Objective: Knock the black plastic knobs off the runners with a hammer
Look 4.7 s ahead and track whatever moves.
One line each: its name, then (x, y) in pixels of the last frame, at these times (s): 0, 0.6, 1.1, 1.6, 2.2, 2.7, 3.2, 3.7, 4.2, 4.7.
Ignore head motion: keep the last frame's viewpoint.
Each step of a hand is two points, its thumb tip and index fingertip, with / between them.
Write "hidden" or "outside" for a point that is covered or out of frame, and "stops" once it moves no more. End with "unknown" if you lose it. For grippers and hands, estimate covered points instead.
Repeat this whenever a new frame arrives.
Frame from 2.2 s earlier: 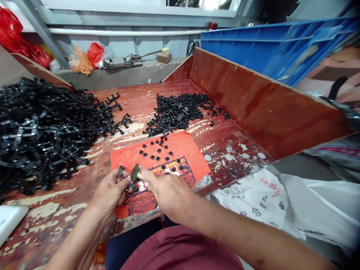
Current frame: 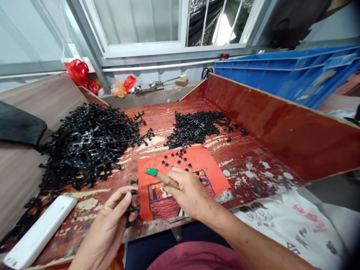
green-headed hammer with wooden handle: (170, 182) (181, 185) (190, 186) (174, 161) (158, 182) (156, 187) (179, 199) (202, 192) (197, 189) (183, 174)
black plastic runner with knobs: (133, 204) (135, 209) (138, 205) (135, 204) (134, 200) (139, 202) (134, 188) (152, 174) stops
left hand: (134, 194)/(136, 189) (140, 205)/(139, 196) (142, 198)/(141, 190) (137, 188)/(137, 189) (138, 192)/(133, 185) (143, 196)/(131, 183) (144, 182)/(139, 186) (161, 168)/(155, 171) (162, 168)/(156, 172) (162, 169)/(157, 173)
right hand: (168, 187)/(175, 191) (173, 186)/(169, 186) (179, 182)/(176, 183) (163, 162)/(162, 163) (156, 183)/(149, 183) (151, 200)/(150, 199) (174, 201)/(171, 205) (201, 194)/(191, 191) (196, 190)/(185, 187) (185, 180)/(173, 166)

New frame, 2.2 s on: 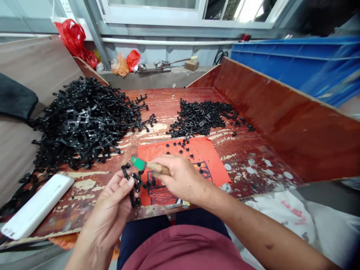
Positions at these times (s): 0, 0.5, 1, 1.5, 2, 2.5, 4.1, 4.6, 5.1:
green-headed hammer with wooden handle: (160, 170) (158, 175) (180, 189) (203, 184) (199, 180) (186, 164) (229, 162) (245, 179) (244, 179)
black plastic runner with knobs: (133, 185) (139, 188) (134, 173) (153, 161) (154, 160) (155, 160) hidden hidden hidden
left hand: (138, 178)/(133, 170) (143, 183)/(131, 168) (144, 168)/(139, 172) (163, 155)/(156, 158) (164, 155)/(157, 159) (163, 156)/(157, 160) unknown
right hand: (157, 170)/(151, 170) (151, 187)/(150, 187) (175, 190)/(172, 194) (202, 185)/(192, 181) (198, 181)/(187, 177) (188, 170)/(176, 154) (228, 165)/(220, 149) (235, 168)/(228, 150) (231, 166)/(227, 152)

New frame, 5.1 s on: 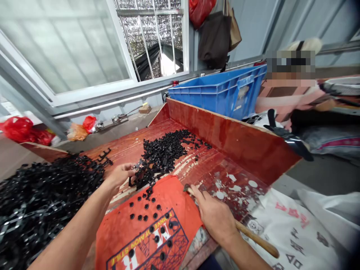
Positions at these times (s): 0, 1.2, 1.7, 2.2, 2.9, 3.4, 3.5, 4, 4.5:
green-headed hammer with wooden handle: (217, 212) (158, 250) outside (174, 254) outside (160, 261) (152, 256) (141, 261) (141, 253)
black plastic runner with knobs: (137, 173) outside outside (105, 268) (117, 251) (115, 260) (114, 260) (113, 257) (115, 260)
left hand: (139, 171)/(137, 169) (111, 261)/(117, 250) outside (108, 257)/(112, 265) (122, 247)/(124, 255) (122, 250)/(123, 264) (122, 250)/(122, 265) (121, 250)/(123, 264) (121, 250)/(124, 261)
right hand: (201, 200)/(192, 186) (145, 250)/(141, 243) outside (171, 263)/(163, 256) outside/(153, 269) (157, 269)/(148, 260) (152, 262)/(141, 250) (141, 266)/(129, 249) (140, 263)/(128, 240)

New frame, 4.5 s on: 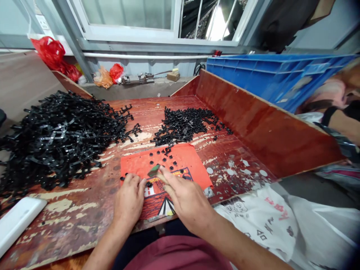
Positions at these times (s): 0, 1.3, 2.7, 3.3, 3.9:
green-headed hammer with wooden handle: (166, 181) (165, 190) (176, 184) (193, 168) (187, 169)
black plastic runner with knobs: (138, 182) (140, 181) (157, 189) (139, 168) (142, 166)
left hand: (144, 178)/(144, 186) (140, 179)/(143, 178) (168, 179)/(168, 185) (149, 157)/(146, 164) (152, 158)/(149, 165)
right hand: (165, 187)/(157, 171) (165, 191)/(157, 175) (166, 185)/(168, 189) (192, 170)/(184, 160) (188, 171)/(181, 163)

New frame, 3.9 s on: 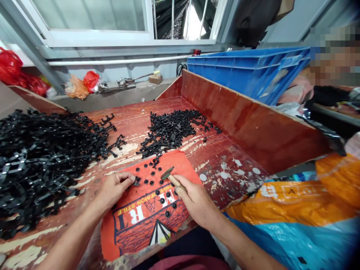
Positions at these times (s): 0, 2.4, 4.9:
green-headed hammer with wooden handle: (178, 184) (192, 176) (232, 206)
black plastic runner with knobs: (129, 185) (112, 198) hidden
left hand: (137, 178)/(135, 185) (111, 145)/(115, 145) outside/(240, 249)
right hand: (179, 188)/(171, 179) (195, 180)/(189, 170) outside

